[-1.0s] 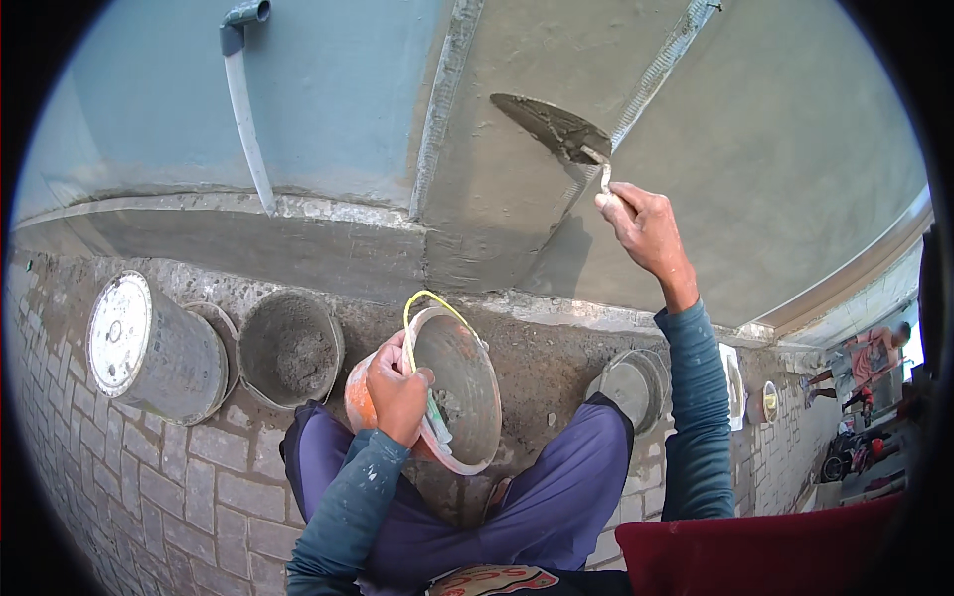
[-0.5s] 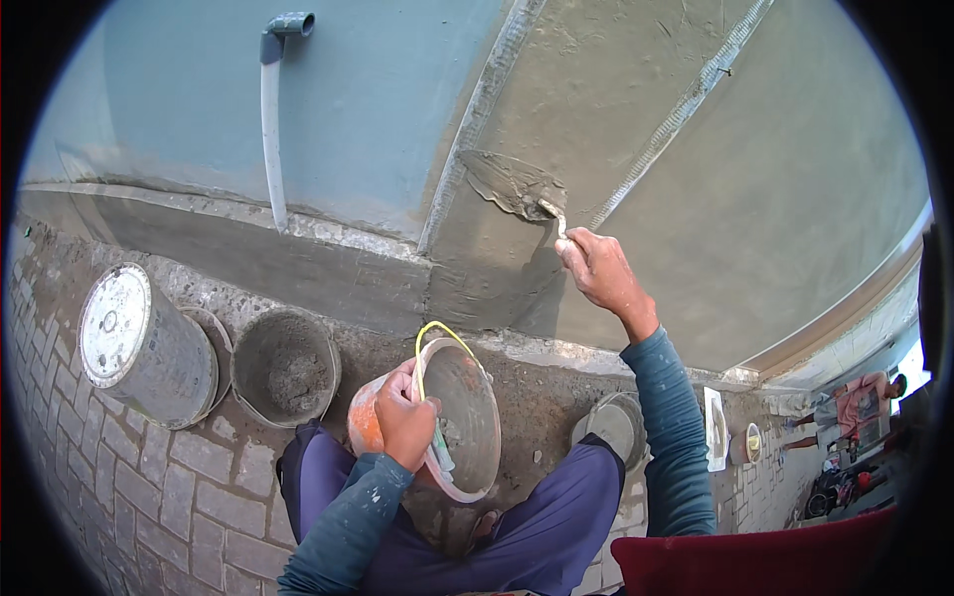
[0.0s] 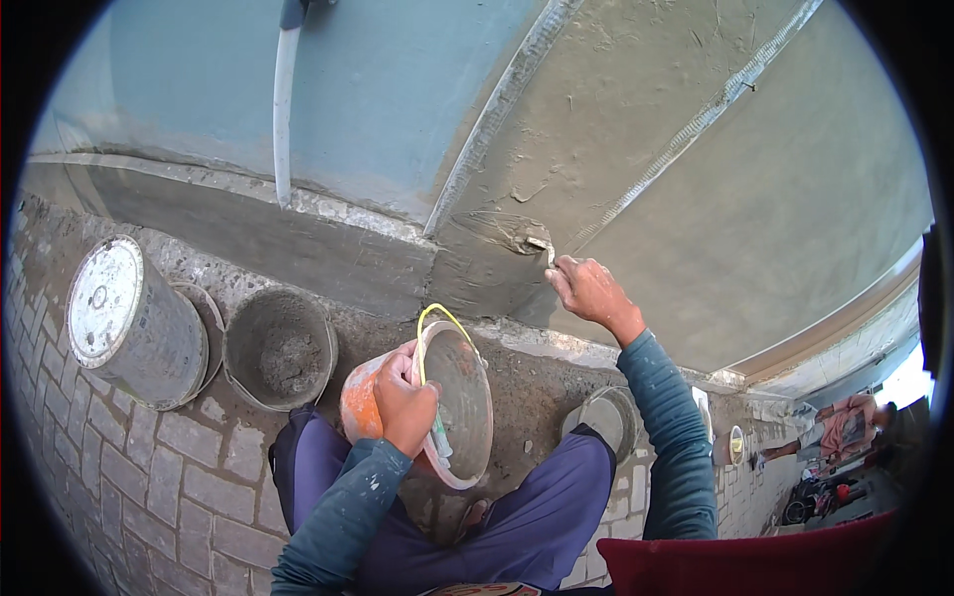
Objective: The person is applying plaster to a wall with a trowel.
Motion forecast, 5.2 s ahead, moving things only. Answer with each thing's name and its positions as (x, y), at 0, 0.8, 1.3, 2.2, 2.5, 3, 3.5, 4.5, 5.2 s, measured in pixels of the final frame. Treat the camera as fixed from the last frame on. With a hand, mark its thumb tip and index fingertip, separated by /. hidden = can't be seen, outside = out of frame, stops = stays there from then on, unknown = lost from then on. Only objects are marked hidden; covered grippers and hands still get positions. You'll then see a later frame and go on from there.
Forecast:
pointed steel trowel with wooden handle: (514, 235) (557, 173) (562, 187) (499, 268) (669, 147) (167, 317) (410, 258) (535, 253) (570, 231)
orange bucket with yellow handle: (426, 402) (436, 403) (431, 401) (431, 407) (422, 398) (414, 427) (420, 409) (433, 402) (435, 398)
left hand: (431, 384)/(428, 351) (432, 386)/(429, 348) (432, 384)/(431, 361) (434, 386)/(432, 353) (425, 385)/(423, 349) (426, 380)/(424, 348) (428, 391)/(424, 356) (422, 394)/(420, 369) (424, 390)/(423, 367)
right hand: (557, 261)/(565, 263) (601, 210)/(600, 229) (611, 222)/(615, 239) (530, 298)/(541, 298) (665, 220)/(664, 223) (373, 427)/(350, 382) (463, 344)/(473, 323) (543, 308)/(550, 298) (590, 297)/(601, 284)

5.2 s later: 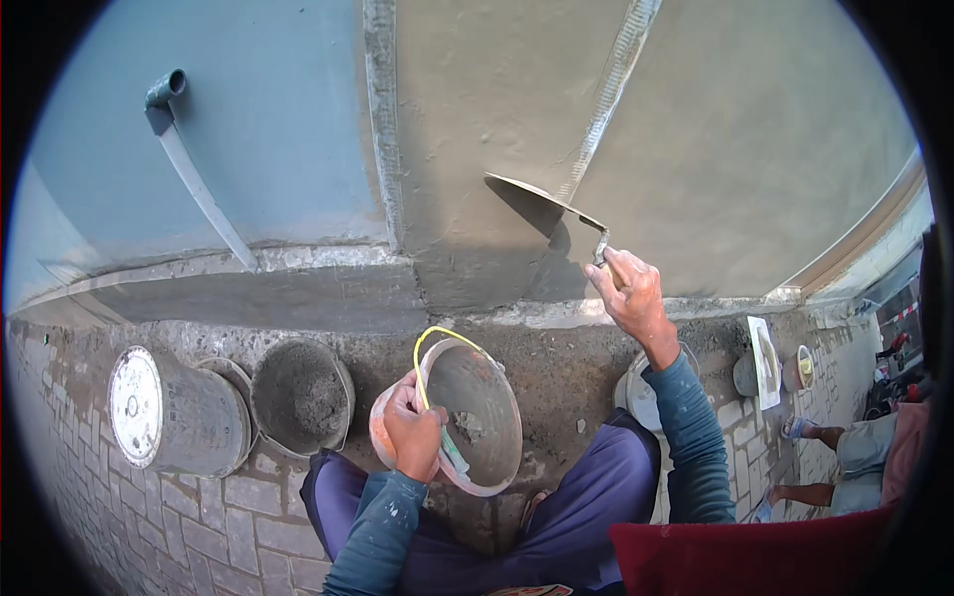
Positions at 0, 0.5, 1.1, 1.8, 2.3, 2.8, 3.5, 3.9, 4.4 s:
pointed steel trowel with wooden handle: (546, 201) outside (484, 48) outside (524, 19) outside outside hidden outside
orange bucket with yellow handle: (452, 416) (458, 415) (463, 414) (463, 415) (468, 411) (463, 411) (457, 422) (452, 417) (462, 444)
left hand: (439, 411)/(432, 388) (443, 398)/(435, 361) (451, 394)/(439, 358) (455, 393)/(445, 356) (454, 388)/(445, 353) (454, 393)/(444, 357) (452, 400)/(441, 366) (435, 423)/(424, 395) (450, 473)/(422, 445)
right hand: (589, 269)/(599, 249) (620, 17)/(617, 40) (578, 59)/(607, 105) (644, 23)/(637, 66) (592, 80)/(599, 128) (651, 4)/(652, 48) (663, 73)/(652, 90) unknown

